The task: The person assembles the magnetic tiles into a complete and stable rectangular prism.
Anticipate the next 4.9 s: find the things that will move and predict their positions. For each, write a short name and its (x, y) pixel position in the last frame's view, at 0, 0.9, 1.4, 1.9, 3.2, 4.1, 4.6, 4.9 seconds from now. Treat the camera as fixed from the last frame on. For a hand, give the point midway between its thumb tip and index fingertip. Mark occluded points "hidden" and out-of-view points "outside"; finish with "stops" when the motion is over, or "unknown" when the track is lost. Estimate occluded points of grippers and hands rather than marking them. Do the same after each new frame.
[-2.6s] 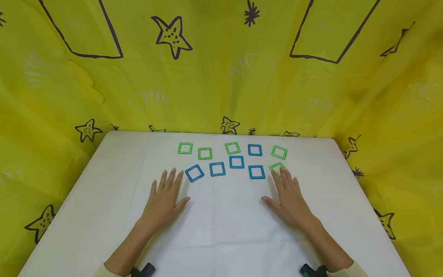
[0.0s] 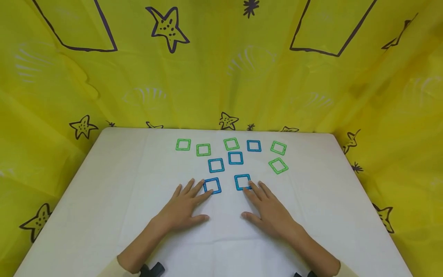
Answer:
blue square magnetic tile: (213, 186) (218, 186) (222, 186) (224, 186) (224, 186) stops
right hand: (246, 202) (238, 204) (241, 189) (234, 187) (240, 186) stops

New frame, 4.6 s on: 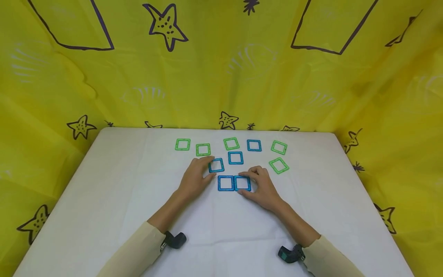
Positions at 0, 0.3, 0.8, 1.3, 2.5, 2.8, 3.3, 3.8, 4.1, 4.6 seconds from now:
blue square magnetic tile: (216, 165) (216, 165) (215, 166) (205, 171) (206, 170) (208, 169) (212, 173) (215, 176) (217, 179) (218, 180)
left hand: (218, 166) (218, 164) (215, 167) (207, 170) (210, 172) (211, 172) (216, 176) (219, 178) (221, 179) (222, 180)

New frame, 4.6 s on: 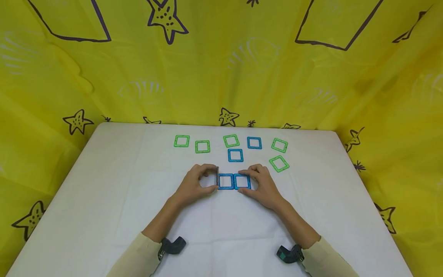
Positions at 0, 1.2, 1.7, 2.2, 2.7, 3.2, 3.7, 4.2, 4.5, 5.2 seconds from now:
right hand: (242, 182) (236, 180) (235, 181) (235, 181) (235, 181) (235, 181) (237, 179) (252, 167) (271, 159) (283, 163)

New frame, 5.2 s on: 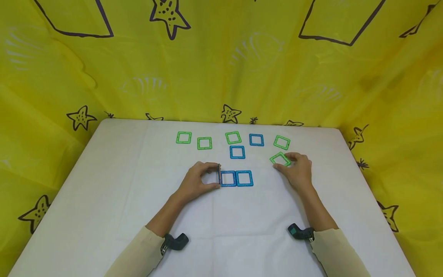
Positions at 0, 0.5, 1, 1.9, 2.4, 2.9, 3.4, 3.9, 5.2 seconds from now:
green square magnetic tile: (280, 161) (274, 157) (270, 157) (257, 163) (248, 167) (240, 173) (233, 179) (230, 181) (230, 182)
right hand: (285, 160) (284, 157) (279, 157) (267, 162) (258, 166) (250, 172) (243, 176) (239, 180) (239, 183)

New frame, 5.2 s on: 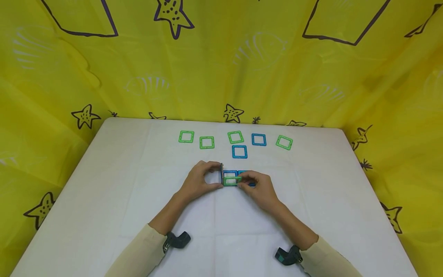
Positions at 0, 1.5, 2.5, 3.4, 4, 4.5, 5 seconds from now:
right hand: (242, 182) (241, 183) (241, 183) (246, 172) (254, 165) (254, 158) (253, 155)

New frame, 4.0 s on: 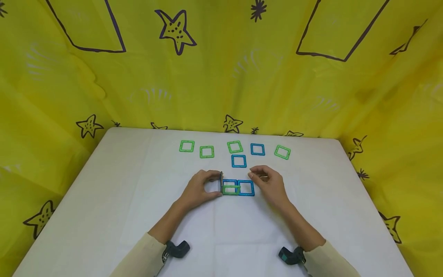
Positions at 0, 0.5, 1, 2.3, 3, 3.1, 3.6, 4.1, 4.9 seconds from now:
right hand: (253, 173) (253, 167) (252, 163) (247, 159) (246, 160) (246, 160) (247, 159) (250, 160) (253, 163)

